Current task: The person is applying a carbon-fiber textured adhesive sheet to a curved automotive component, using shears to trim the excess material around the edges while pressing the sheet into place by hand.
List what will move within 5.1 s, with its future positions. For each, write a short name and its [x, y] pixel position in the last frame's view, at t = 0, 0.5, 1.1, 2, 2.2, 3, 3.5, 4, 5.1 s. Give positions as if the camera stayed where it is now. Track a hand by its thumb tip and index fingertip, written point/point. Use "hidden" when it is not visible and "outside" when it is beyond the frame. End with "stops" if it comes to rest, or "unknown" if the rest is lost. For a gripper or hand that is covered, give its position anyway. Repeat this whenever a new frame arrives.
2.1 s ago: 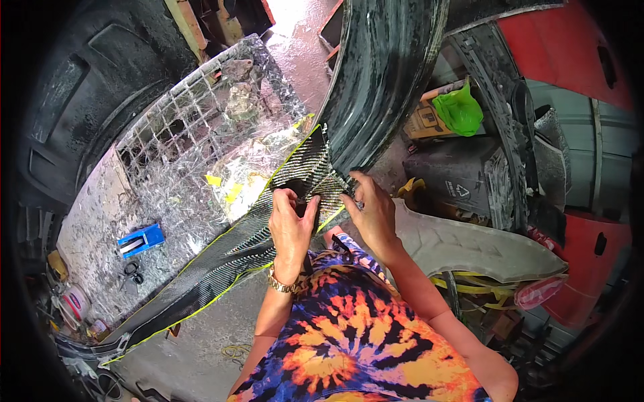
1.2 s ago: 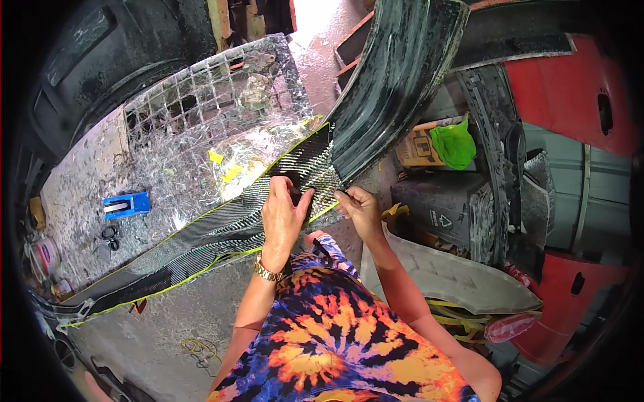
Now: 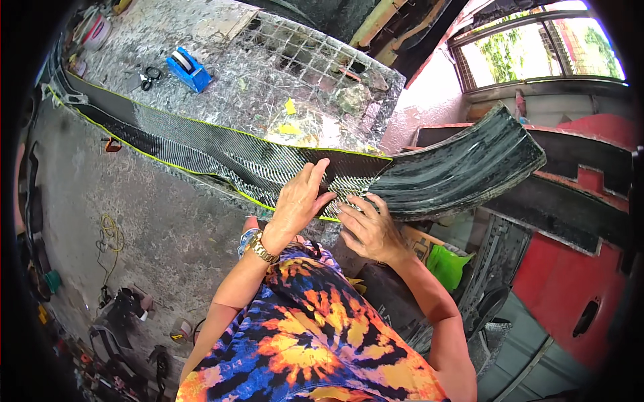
carbon-fiber sheet with yellow edges: [216, 153] [224, 156] [228, 155] stops
left hand: [331, 194]/[325, 160] [326, 220]/[326, 197] [331, 225]/[333, 195] [329, 233]/[330, 196] [329, 233]/[329, 196] [326, 233]/[327, 202] [326, 233]/[319, 213] [325, 230]/[311, 213] [319, 214]/[326, 184]
right hand: [346, 233]/[342, 215] [350, 221]/[342, 201] [356, 196]/[349, 183] [361, 187]/[355, 177] [360, 187]/[355, 176] [344, 211]/[332, 191] [344, 211]/[331, 190] [344, 210]/[331, 189] [346, 225]/[330, 191]

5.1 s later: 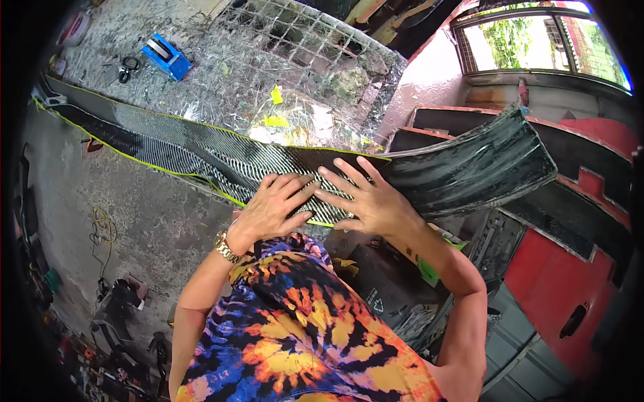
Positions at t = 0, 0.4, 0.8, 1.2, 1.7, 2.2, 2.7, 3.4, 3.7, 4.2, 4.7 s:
carbon-fiber sheet with yellow edges: [213, 154] [211, 148] [202, 140] [203, 143] [198, 145] [198, 150] [212, 149] [198, 141] [201, 131] [188, 120] [179, 138]
left hand: [309, 215]/[317, 183] [307, 221]/[324, 189] [307, 219]/[325, 193] [310, 218]/[318, 179] [312, 215]/[317, 177] [271, 220]/[275, 191] [295, 207]/[303, 185] [300, 217]/[321, 194] [308, 215]/[329, 191] [308, 212]/[329, 186] [231, 269]/[222, 264]
right hand: [339, 227]/[322, 192] [349, 237]/[332, 199] unknown

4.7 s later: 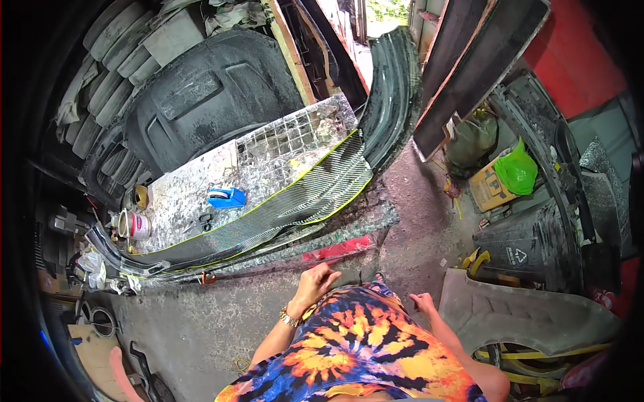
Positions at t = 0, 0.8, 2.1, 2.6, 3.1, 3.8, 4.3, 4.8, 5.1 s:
strip of clear tape: hidden hidden hidden hidden hidden hidden [282, 193] [314, 182] [302, 157]
left hand: [338, 274]/[330, 276] [213, 196]/[214, 196] [240, 196]/[241, 195] [254, 197]/[257, 195] [262, 197]/[265, 195] [263, 166]/[269, 165] [267, 209]/[278, 194] [315, 201]/[315, 181] [317, 186]/[304, 170]
right hand: [409, 296]/[412, 303] [355, 297]/[356, 296] [365, 298]/[365, 297] [365, 304]/[365, 304] [365, 305]/[366, 305] [362, 298]/[363, 297] [290, 199]/[293, 184] [314, 180]/[317, 174] [313, 157]/[316, 152]

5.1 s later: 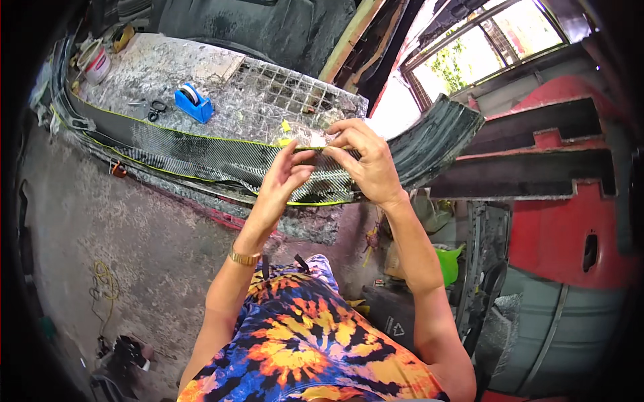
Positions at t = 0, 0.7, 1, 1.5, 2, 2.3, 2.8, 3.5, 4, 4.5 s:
carbon-fiber sheet with yellow edges: [216, 159] [246, 156] [248, 162] [242, 158] [224, 159] [223, 154] [231, 159] [235, 161] stops
strip of clear tape: [322, 141] [404, 162] [409, 163] [371, 137] [357, 140] [358, 126] [316, 147] hidden hidden hidden
left hand: [307, 176]/[304, 148] [329, 161]/[331, 144] [330, 165]/[333, 158] [336, 152]/[334, 146] [305, 157]/[304, 150] [298, 144]/[295, 137] [324, 216]/[322, 207] [318, 204]/[315, 196] stops
right hand: [334, 151]/[339, 149] [407, 170]/[405, 153] [411, 170]/[408, 155] [372, 148]/[386, 110] [357, 147]/[365, 109] [361, 134]/[358, 118] [320, 149]/[320, 145] [307, 162]/[307, 157] stops

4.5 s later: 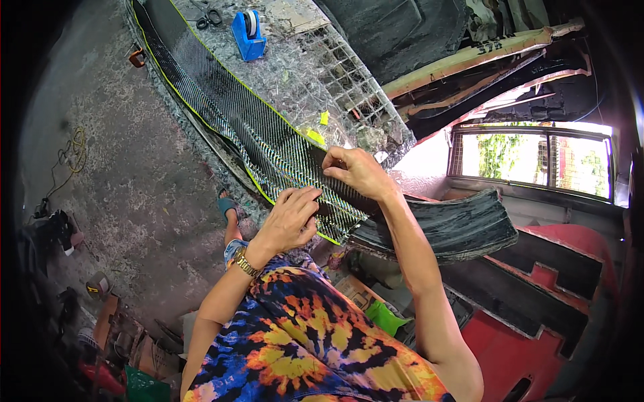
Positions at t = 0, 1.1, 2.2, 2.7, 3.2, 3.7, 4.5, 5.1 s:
right hand: [328, 172]/[330, 166] [326, 171]/[330, 166] [327, 169]/[328, 161] [328, 168]/[326, 158] [328, 169]/[325, 159] [329, 170]/[323, 155] [329, 181]/[336, 128] [328, 152]/[342, 104]

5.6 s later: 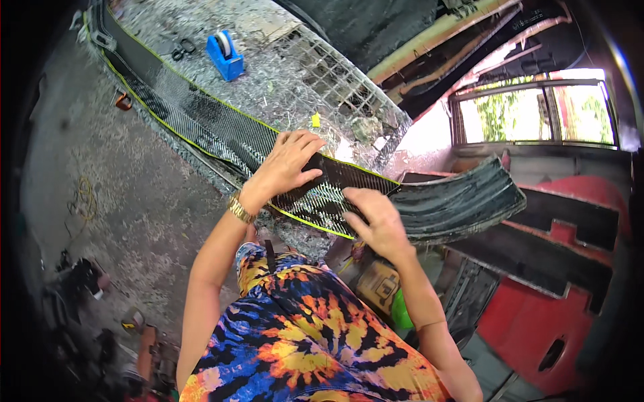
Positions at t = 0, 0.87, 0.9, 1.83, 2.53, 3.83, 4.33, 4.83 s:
carbon-fiber sheet with yellow edges: [231, 136] [231, 146] [231, 147] [226, 148] [219, 141] [220, 102] stops
left hand: [317, 172]/[323, 142] [320, 210]/[328, 194] [320, 211]/[328, 195] [321, 175]/[326, 158] [313, 162]/[308, 154] unknown
right hand: [348, 215]/[349, 190] [357, 249]/[362, 231] [355, 251]/[359, 234] [335, 206]/[334, 195] [365, 246]/[361, 234] [310, 290]/[309, 276] [283, 289]/[281, 274] [163, 255]/[164, 237]

